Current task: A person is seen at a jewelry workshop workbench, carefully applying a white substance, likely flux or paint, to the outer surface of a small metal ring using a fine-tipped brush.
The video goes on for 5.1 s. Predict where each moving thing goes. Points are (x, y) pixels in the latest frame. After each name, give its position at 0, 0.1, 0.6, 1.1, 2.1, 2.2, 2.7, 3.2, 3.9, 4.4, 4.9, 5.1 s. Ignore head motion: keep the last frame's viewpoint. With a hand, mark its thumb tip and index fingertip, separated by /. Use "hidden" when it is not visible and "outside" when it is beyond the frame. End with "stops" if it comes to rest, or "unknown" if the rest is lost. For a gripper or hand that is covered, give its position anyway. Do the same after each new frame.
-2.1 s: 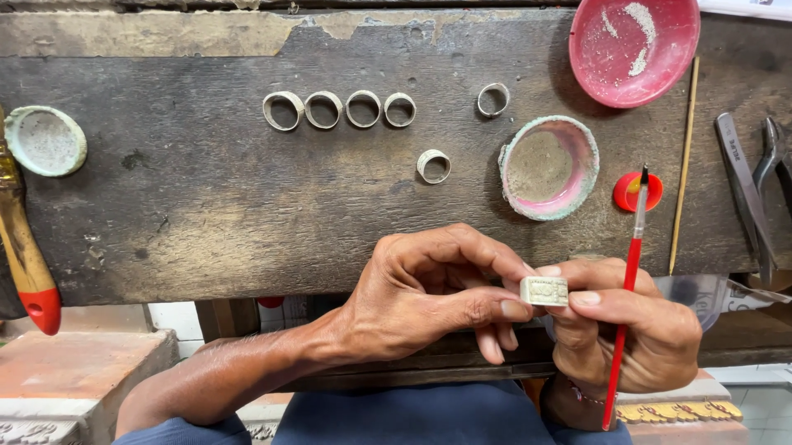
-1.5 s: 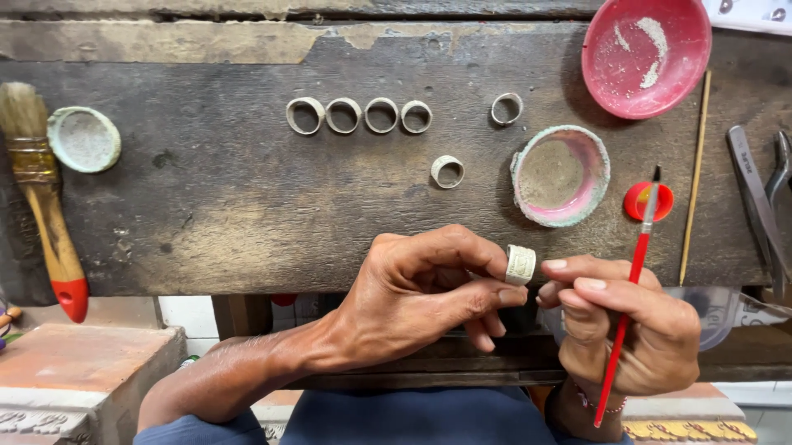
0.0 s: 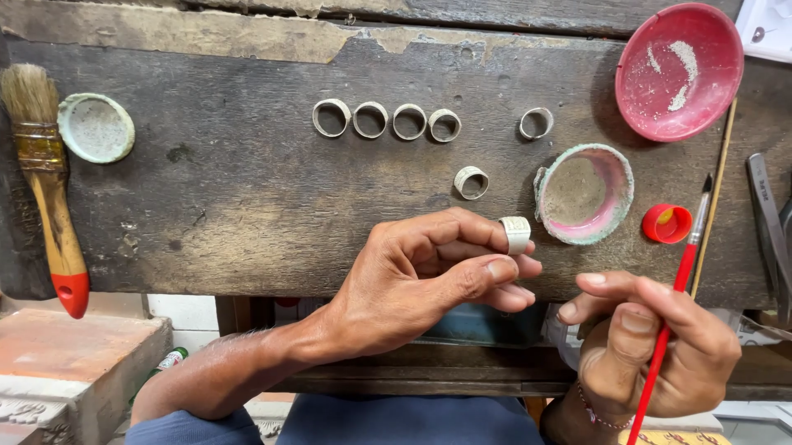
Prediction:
wide patterned silver ring: (516, 235) (514, 231) (509, 226) (510, 228) (516, 232) (517, 232) (518, 233) (520, 235) (528, 240) stops
thin red fine-tipped paintbrush: (671, 311) (677, 312) (664, 312) (673, 316) (677, 289) (676, 287) (672, 286) (688, 312) (674, 350) (669, 353) (674, 353) (676, 353)
left hand: (505, 271)/(519, 254) (504, 269)/(517, 252) (499, 267)/(510, 250) (499, 266)/(511, 249) (510, 268)/(512, 254) (510, 268)/(512, 254) (510, 268)/(513, 252) (513, 272)/(513, 255) (522, 277)/(520, 267) stops
right hand: (636, 300)/(649, 282) (656, 313)/(671, 283) (675, 333)/(665, 281) (655, 308)/(664, 279) (656, 266)/(653, 261) (653, 263)/(651, 256) (644, 263)/(645, 257) (681, 305)/(676, 295) (650, 334)/(659, 325) (641, 336)/(638, 318) (653, 335)/(659, 325) (656, 334)/(659, 324)

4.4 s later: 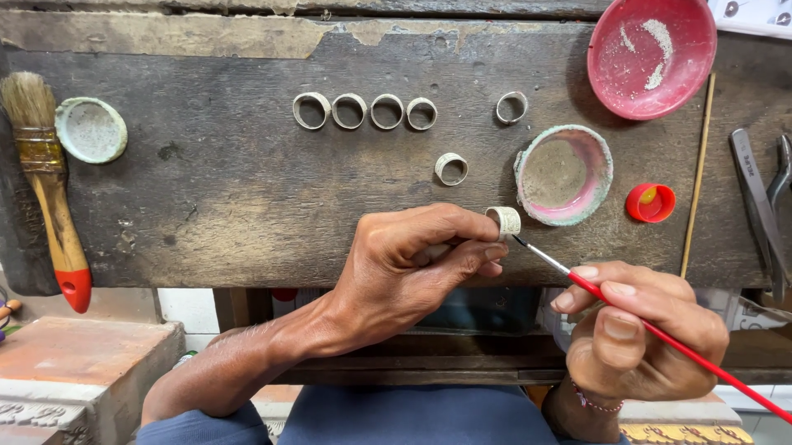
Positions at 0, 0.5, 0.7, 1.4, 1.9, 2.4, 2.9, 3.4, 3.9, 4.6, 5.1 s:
thin red fine-tipped paintbrush: (646, 325) (652, 326) (654, 326) (650, 326) (642, 323) (641, 320) (641, 317) (664, 285) (657, 274) (648, 273) (662, 291)
right hand: (617, 310)/(617, 294) (630, 308)/(637, 299) (634, 307)/(638, 298) (627, 308)/(630, 293) (617, 301)/(614, 293) (616, 300)/(618, 293) (618, 296)/(621, 293) (640, 267)/(643, 257) (632, 252)/(632, 244) (621, 253)/(624, 244) (646, 275)/(645, 270)

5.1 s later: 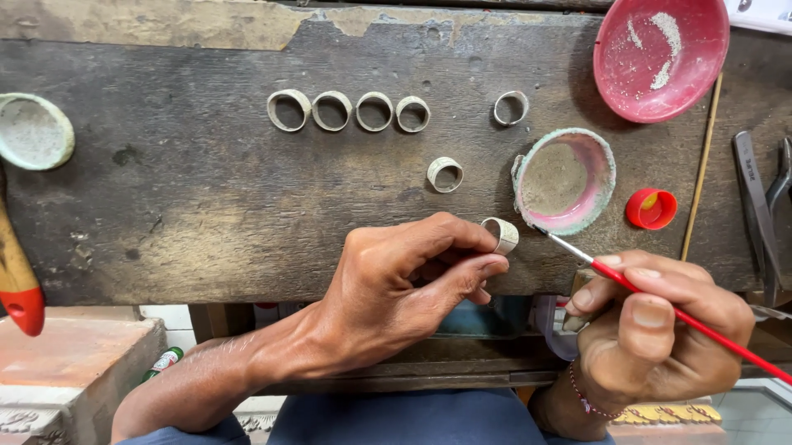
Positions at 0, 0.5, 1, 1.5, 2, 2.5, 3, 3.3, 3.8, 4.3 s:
thin red fine-tipped paintbrush: (668, 308) (649, 336) (645, 333) (646, 332) (646, 331) (671, 299) (662, 289) (661, 289) (655, 331) (645, 330)
right hand: (654, 292)/(650, 283) (622, 313)/(628, 306) (617, 306)/(619, 302) (616, 305)/(618, 301) (617, 308)/(622, 302) (639, 278)/(640, 265) (629, 260)/(625, 250) (630, 263)/(631, 253) (628, 309)/(631, 302) (616, 303)/(618, 298)

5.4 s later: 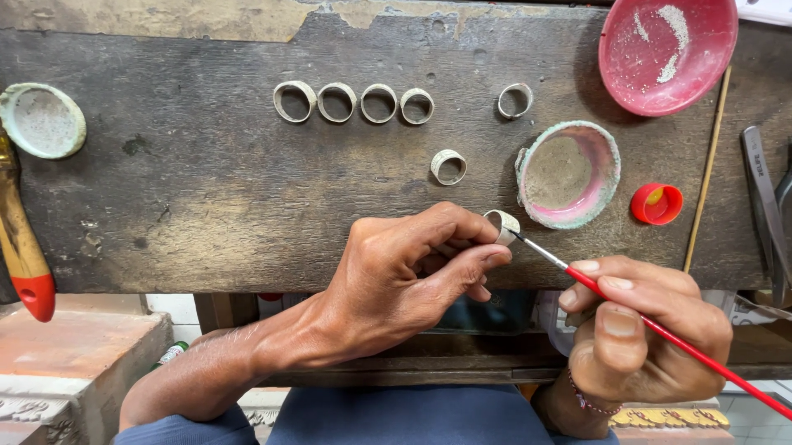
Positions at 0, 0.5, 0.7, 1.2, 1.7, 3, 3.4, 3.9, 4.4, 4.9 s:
thin red fine-tipped paintbrush: (645, 321) (645, 319) (646, 319) (666, 283) (659, 280) (646, 322) (646, 321) (661, 318) (664, 278) (666, 282)
right hand: (618, 297)/(619, 288) (621, 299)/(622, 292) (619, 297)/(622, 292) (641, 258)/(636, 248) (634, 255)/(631, 244) (622, 300)/(626, 292) (619, 298)/(622, 291) (642, 295)/(643, 292) (639, 252)/(633, 244) (645, 267)/(644, 257)

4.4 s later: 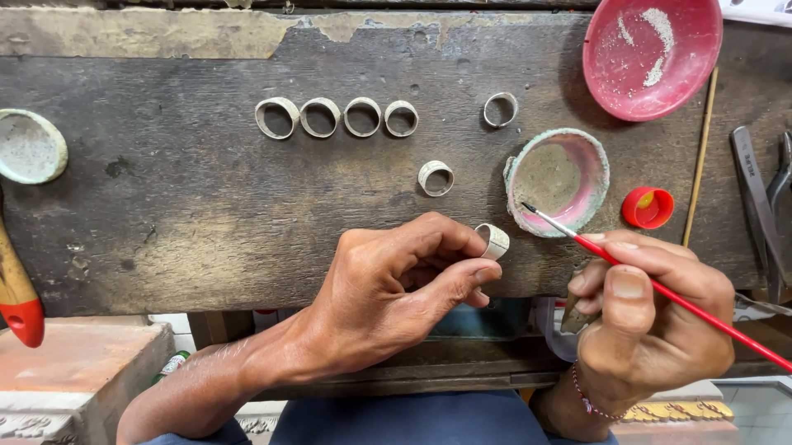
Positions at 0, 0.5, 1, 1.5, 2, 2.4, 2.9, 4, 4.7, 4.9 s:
thin red fine-tipped paintbrush: (655, 287) (656, 291) (646, 337) (641, 336) (640, 335) (641, 334) (646, 339) (639, 336) (634, 334) (641, 338)
right hand: (629, 262)/(623, 252) (635, 277)/(634, 265) (619, 315)/(619, 309) (615, 314)/(614, 304) (615, 312)/(613, 304) (617, 313)/(622, 308) (626, 323)/(632, 315) (620, 320)/(628, 315) (614, 317)/(622, 315) (625, 323)/(634, 315)

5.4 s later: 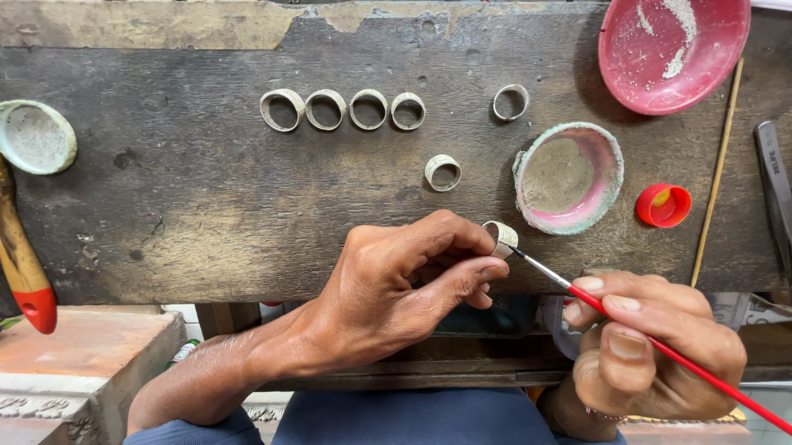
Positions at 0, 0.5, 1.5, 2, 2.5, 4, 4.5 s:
thin red fine-tipped paintbrush: (643, 335) (662, 349) (652, 353) stops
left hand: (500, 273)/(491, 263) (503, 278)/(491, 275) (501, 279)/(490, 278) (503, 280)/(492, 279) (504, 281)/(493, 279) (502, 279)/(496, 271) (502, 281)/(496, 270)
right hand: (626, 316)/(635, 315) (646, 328)/(651, 324) (627, 334)/(633, 326) (630, 333)/(633, 326) (629, 333)/(632, 325) (625, 328)/(629, 321) (629, 333)/(635, 325)

